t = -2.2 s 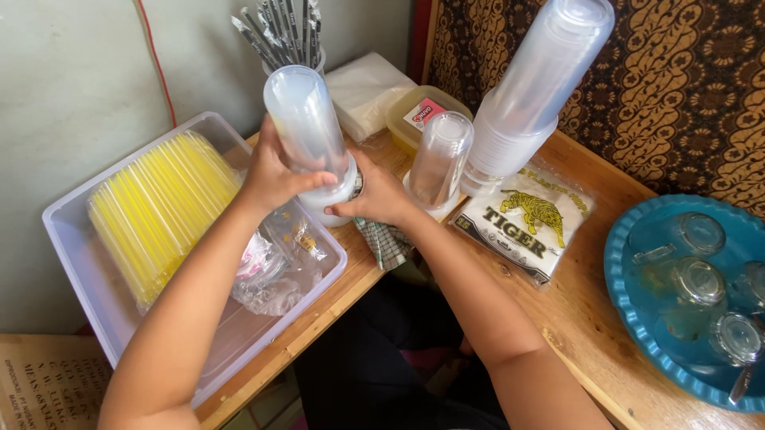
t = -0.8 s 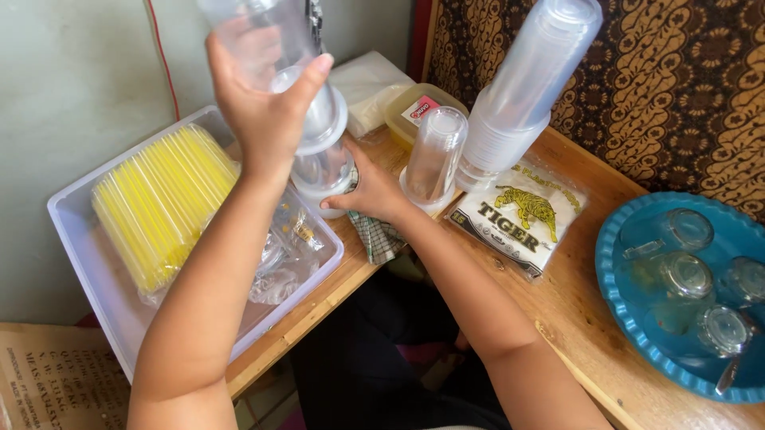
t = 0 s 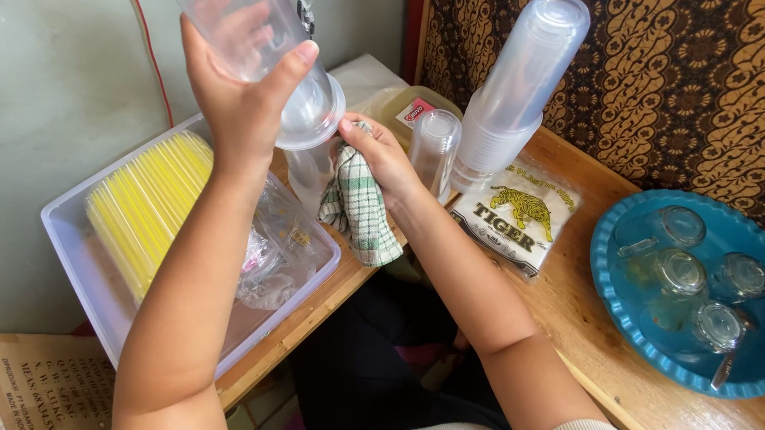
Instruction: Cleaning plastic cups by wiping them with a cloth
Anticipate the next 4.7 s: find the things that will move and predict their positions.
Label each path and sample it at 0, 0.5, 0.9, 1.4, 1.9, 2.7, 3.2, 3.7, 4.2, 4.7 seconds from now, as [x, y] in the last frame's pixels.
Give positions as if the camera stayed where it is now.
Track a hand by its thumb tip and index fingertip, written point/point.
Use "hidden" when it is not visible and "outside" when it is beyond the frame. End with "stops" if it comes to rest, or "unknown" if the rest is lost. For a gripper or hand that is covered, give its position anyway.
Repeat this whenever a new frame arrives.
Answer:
clear plastic cup: [265, 54] [272, 77] [336, 128] [393, 193] [397, 213] [413, 244] [406, 230] [407, 244] [397, 231] [414, 264]
green and white checkered cloth: [360, 205] [357, 228] [380, 282] [433, 317] [471, 251] [452, 248] [413, 243] [428, 246] [425, 222] [451, 247]
left hand: [309, 45]/[234, 6] [324, 51]/outside [382, 134]/[312, 66] [430, 222]/[365, 155] [429, 225]/[379, 171] [421, 250]/[414, 192] [409, 220]/[414, 194] [398, 235]/[412, 207] [370, 206]/[396, 217] [411, 237]/[427, 213]
right hand: [342, 124]/[331, 124] [350, 146]/[331, 146] [399, 219]/[379, 210] [414, 247]/[398, 247] [455, 190]/[454, 180] [449, 234]/[473, 220] [420, 257]/[421, 242] [441, 258]/[438, 239] [395, 294]/[382, 250] [440, 234]/[425, 199]

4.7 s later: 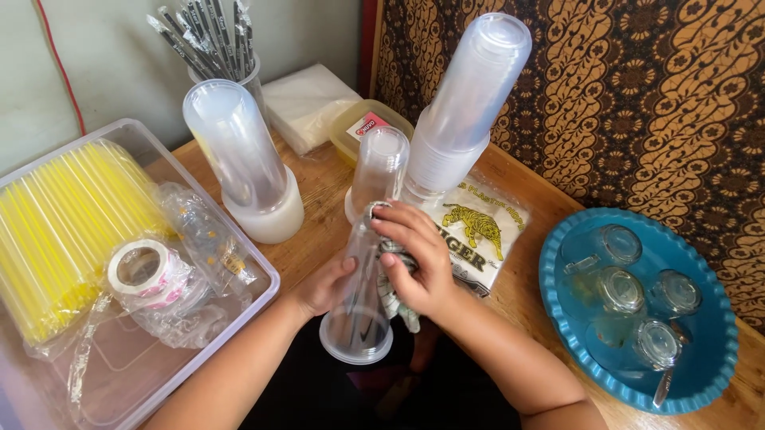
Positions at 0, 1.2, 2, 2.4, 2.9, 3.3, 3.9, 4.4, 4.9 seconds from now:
clear plastic cup: [363, 290] [354, 250] [349, 249] [353, 252] [352, 250] [355, 255] [354, 260] stops
green and white checkered cloth: [396, 277] [372, 261] [359, 252] [361, 251] [362, 254] [360, 250] [355, 246] [364, 247] [362, 247]
left hand: [359, 262]/[377, 235] [345, 234]/[366, 214] [336, 237]/[363, 227] [341, 245]/[363, 223] [338, 241]/[362, 222] [338, 248]/[352, 214] [343, 243]/[360, 221] [358, 271]/[365, 218] [329, 244]/[355, 242]
right hand: [384, 264]/[369, 225] [371, 266]/[369, 235] [344, 286]/[362, 218] [353, 288]/[357, 231] [339, 310]/[348, 271] [349, 297]/[356, 254] [347, 294]/[346, 253] [356, 282]/[360, 239] [353, 301]/[352, 258]

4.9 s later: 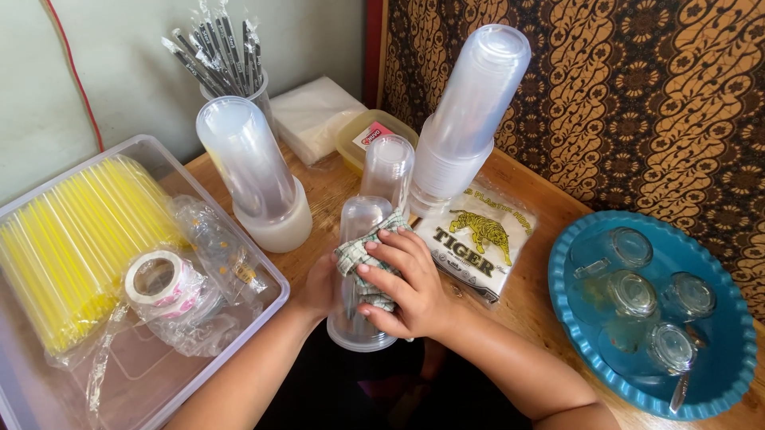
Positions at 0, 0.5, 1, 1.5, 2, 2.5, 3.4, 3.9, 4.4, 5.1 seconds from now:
clear plastic cup: [362, 274] [360, 274] [362, 266] [359, 277] [354, 273] [370, 275] [363, 271] [364, 279] [358, 269] [347, 265]
green and white checkered cloth: [367, 257] [364, 259] [366, 256] [370, 262] [359, 274] [372, 264] [371, 262] [374, 267] [367, 269] [359, 264]
left hand: [335, 254]/[361, 251] [357, 266]/[369, 229] [346, 247]/[364, 220] [348, 256]/[370, 230] [336, 229]/[367, 233] [354, 248]/[369, 211] [353, 258]/[378, 236] [349, 252]/[370, 237] [331, 273]/[347, 224] [329, 240]/[342, 212]
right hand: [359, 311]/[358, 268] [359, 299]/[355, 256] [358, 298]/[357, 251] [363, 302]/[367, 252] [347, 327]/[343, 284] [364, 303]/[369, 261] [353, 322]/[336, 302] [366, 313]/[368, 263] [358, 313]/[357, 262] [344, 313]/[350, 240]

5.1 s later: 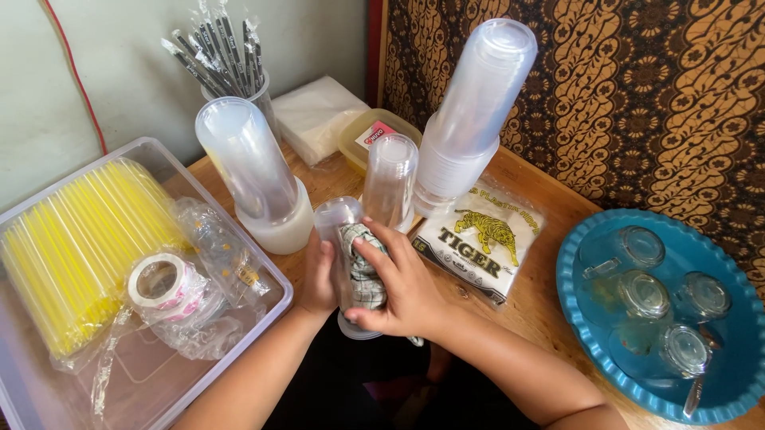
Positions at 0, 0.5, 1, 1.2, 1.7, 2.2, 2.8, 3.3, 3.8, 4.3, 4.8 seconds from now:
clear plastic cup: [350, 266] [364, 273] [379, 299] [381, 299] [381, 304] [382, 309] [383, 307] [385, 313] [380, 309] stops
green and white checkered cloth: [362, 265] [373, 272] [429, 297] [436, 301] [435, 304] [447, 321] [435, 321] [448, 337] [438, 320] [428, 322] [440, 333]
left hand: [332, 241]/[345, 212] [360, 264]/[367, 226] [395, 314]/[398, 251] [398, 310]/[401, 246] [402, 311]/[408, 257] [401, 320]/[410, 260] [409, 306]/[411, 259] [421, 327]/[421, 266] [410, 317]/[414, 257] [408, 312]/[411, 251] [408, 326]/[410, 251]
right hand: [347, 316]/[353, 241] [355, 304]/[359, 249] [406, 260]/[386, 246] [411, 256]/[398, 241] [403, 270]/[398, 248] [403, 281]/[424, 267] [395, 286]/[416, 255] [405, 285]/[441, 275] [396, 283]/[419, 267] [393, 277]/[419, 257] [397, 282]/[431, 276]

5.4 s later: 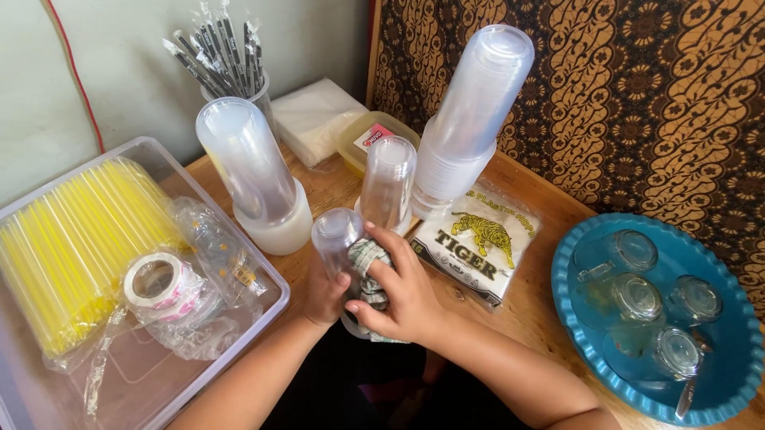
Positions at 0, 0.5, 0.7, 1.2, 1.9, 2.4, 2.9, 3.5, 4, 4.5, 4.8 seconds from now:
clear plastic cup: [350, 268] [349, 268] [331, 252] [334, 223] [364, 228] [359, 221] [372, 215] [363, 240] [356, 216] [363, 234] [364, 219]
green and white checkered cloth: [373, 275] [409, 276] [454, 263] [424, 268] [437, 254] [430, 255] [445, 253] [411, 287] [424, 253] [405, 287] [437, 248]
left hand: [358, 276]/[344, 218] [362, 307]/[318, 224] [334, 300]/[314, 200] [324, 232]/[298, 173] [299, 219]/[323, 171] [345, 219]/[346, 174] [349, 234]/[332, 174] [354, 267]/[368, 199] [378, 226]/[327, 173] [350, 260]/[369, 193] [361, 233]/[339, 181]
right hand: [346, 305]/[356, 258] [395, 285]/[401, 231] [460, 272]/[489, 227] [395, 331]/[416, 269] [420, 257]/[431, 240] [416, 257]/[426, 240] [427, 254]/[440, 241] [414, 260]/[418, 236] [411, 257]/[423, 249] [410, 253]/[405, 241] [421, 250]/[435, 238]

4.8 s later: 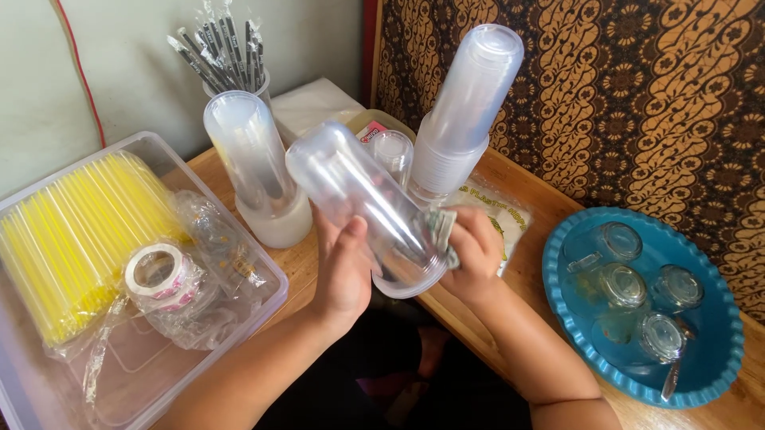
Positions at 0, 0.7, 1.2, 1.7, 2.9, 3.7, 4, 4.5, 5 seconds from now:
clear plastic cup: [367, 208] [370, 228] [339, 202] [362, 219] [332, 202] [342, 201] [371, 214] [371, 212] [376, 199]
green and white checkered cloth: [436, 236] [402, 291] [432, 290] [422, 305] [367, 237] [361, 232] [359, 214] [384, 268] [365, 215]
left hand: [364, 219]/[342, 172] [393, 251]/[372, 193] [354, 230]/[304, 167] [344, 238]/[342, 183] [329, 209]/[290, 172] [364, 227]/[309, 173] [400, 244]/[337, 182] [348, 218]/[363, 167] [371, 220]/[351, 171]
right hand: [420, 239]/[434, 227] [409, 230]/[399, 226] [447, 202]/[453, 188] [476, 285]/[432, 226] [388, 278]/[385, 213] [379, 289]/[372, 231] [366, 271]/[358, 242] [390, 308]/[381, 221] [383, 287]/[360, 240]

